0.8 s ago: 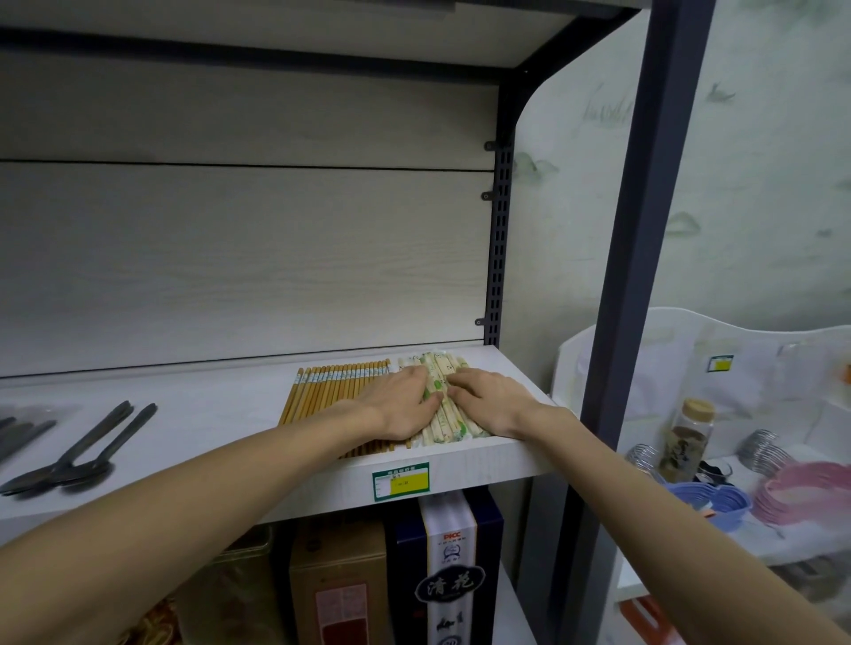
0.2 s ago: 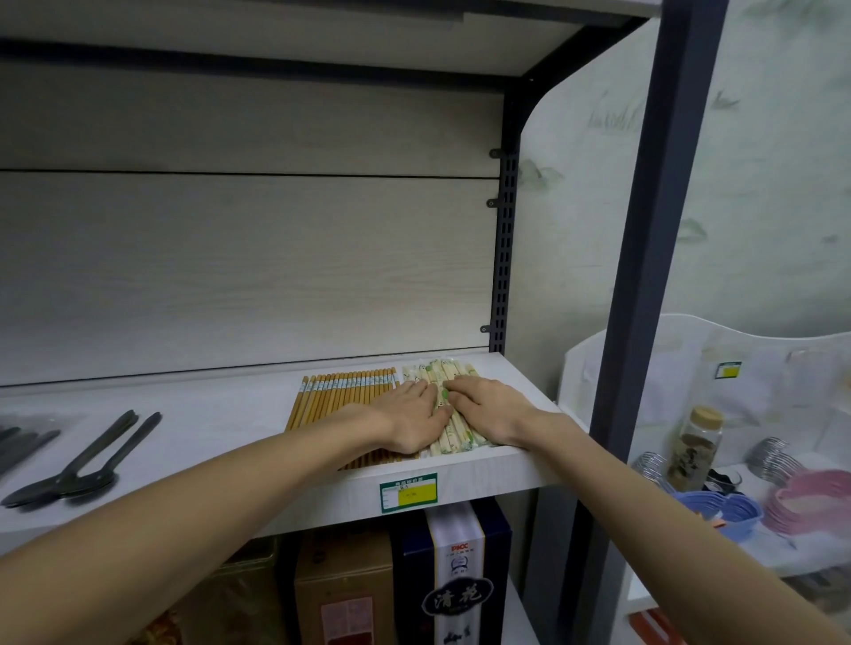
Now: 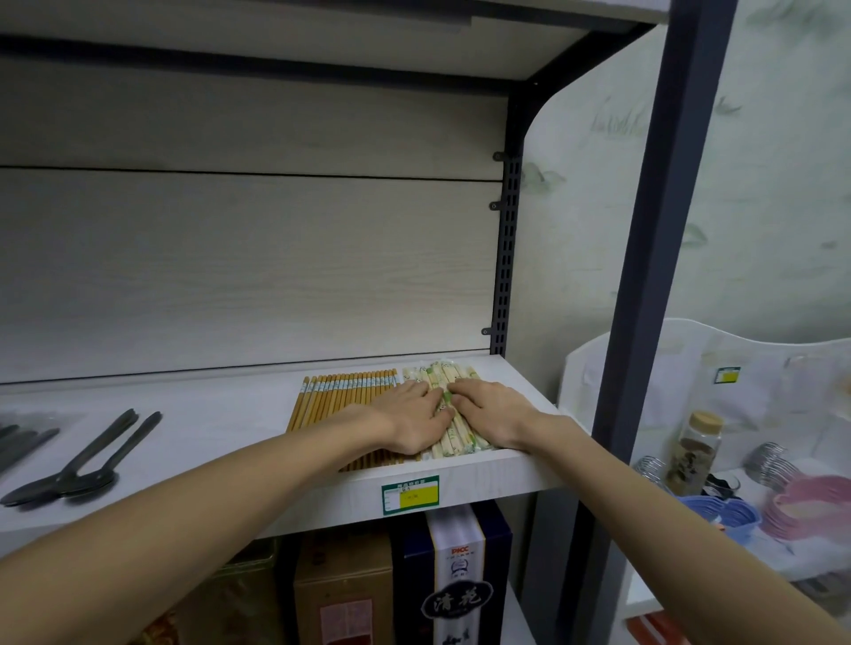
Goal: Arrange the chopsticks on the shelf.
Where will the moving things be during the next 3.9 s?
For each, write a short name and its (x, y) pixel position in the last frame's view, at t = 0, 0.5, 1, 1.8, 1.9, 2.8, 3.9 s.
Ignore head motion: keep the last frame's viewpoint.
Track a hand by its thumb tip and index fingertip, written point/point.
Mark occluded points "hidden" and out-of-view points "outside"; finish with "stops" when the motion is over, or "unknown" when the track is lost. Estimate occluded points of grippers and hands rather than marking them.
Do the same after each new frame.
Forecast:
bunch of brown bamboo chopsticks: (342, 404) (342, 404) (342, 404) (361, 421) (356, 422) (362, 420) (342, 419)
left hand: (454, 405)/(440, 383) (459, 403)/(445, 381) (456, 404)/(440, 381) (353, 394)/(334, 377) (349, 402)/(328, 383) (361, 404)/(336, 382) (354, 433)/(334, 406)
right hand: (455, 395)/(451, 391) (462, 396)/(454, 388) (468, 397)/(465, 401) (384, 397)/(394, 390) (375, 401)/(389, 395) (372, 398)/(385, 394) (362, 413)/(375, 417)

